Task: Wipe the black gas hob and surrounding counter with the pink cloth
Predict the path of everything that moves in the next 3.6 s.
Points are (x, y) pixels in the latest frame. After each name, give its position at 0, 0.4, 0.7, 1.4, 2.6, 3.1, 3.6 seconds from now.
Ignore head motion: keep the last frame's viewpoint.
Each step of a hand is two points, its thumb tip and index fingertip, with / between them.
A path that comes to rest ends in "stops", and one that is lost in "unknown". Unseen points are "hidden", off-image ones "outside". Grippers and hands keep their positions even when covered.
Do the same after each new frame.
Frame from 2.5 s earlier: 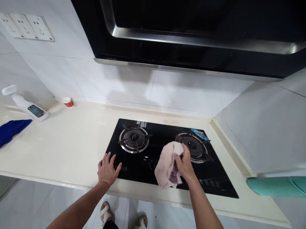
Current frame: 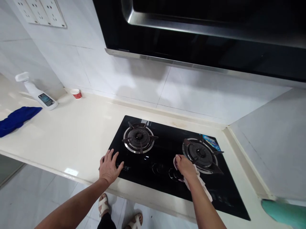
pink cloth: (192, 177) (186, 168) (178, 163) (177, 161) (142, 187) (166, 148) (154, 152)
right hand: (178, 156)/(177, 158) (176, 150)/(174, 154) (168, 159)/(165, 159) (165, 160)/(164, 158) (138, 202)/(136, 206) (180, 147)/(176, 143) (147, 154)/(150, 151)

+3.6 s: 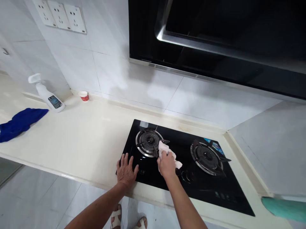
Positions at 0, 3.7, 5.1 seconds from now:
pink cloth: (167, 155) outside (226, 151)
right hand: (161, 157)/(163, 153) (292, 223)/(302, 223) (225, 144)/(227, 140)

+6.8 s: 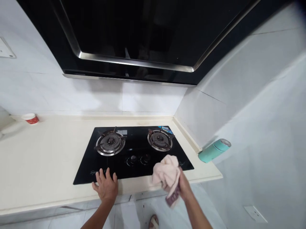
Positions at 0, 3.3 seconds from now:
left hand: (112, 174)/(108, 170) (94, 216)/(101, 216)

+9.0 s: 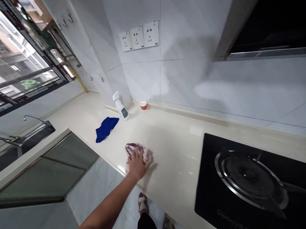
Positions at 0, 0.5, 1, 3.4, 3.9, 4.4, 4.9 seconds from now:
pink cloth: (138, 156) (181, 175) (192, 144) (136, 160) (173, 158) (129, 140) (188, 161)
left hand: (150, 159)/(143, 149) (193, 193)/(193, 173) (200, 156)/(204, 145) (140, 161)/(141, 149) (176, 161)/(178, 152) (133, 136)/(129, 130) (197, 166)/(198, 154)

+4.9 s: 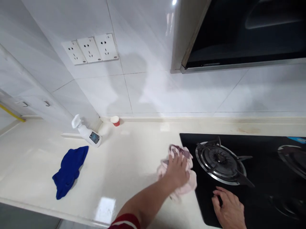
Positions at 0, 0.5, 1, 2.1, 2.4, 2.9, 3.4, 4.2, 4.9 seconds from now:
pink cloth: (179, 170) (133, 185) (169, 188) (244, 205) (217, 196) (181, 163) (190, 138) (260, 211) (235, 228)
left hand: (189, 174)/(185, 159) (138, 182)/(136, 168) (178, 190)/(180, 177) (141, 195)/(143, 187) (142, 195)/(142, 186) (141, 196)/(142, 186) (141, 197)/(142, 186) (143, 195)/(141, 185) (142, 194)/(140, 184)
right hand: (215, 198)/(214, 195) (215, 197)/(213, 195) (215, 196)/(213, 193) (223, 202)/(234, 193) (197, 193)/(201, 182) (172, 161)/(171, 155) (178, 138)/(184, 132) (253, 220)/(251, 207) (249, 217)/(230, 205)

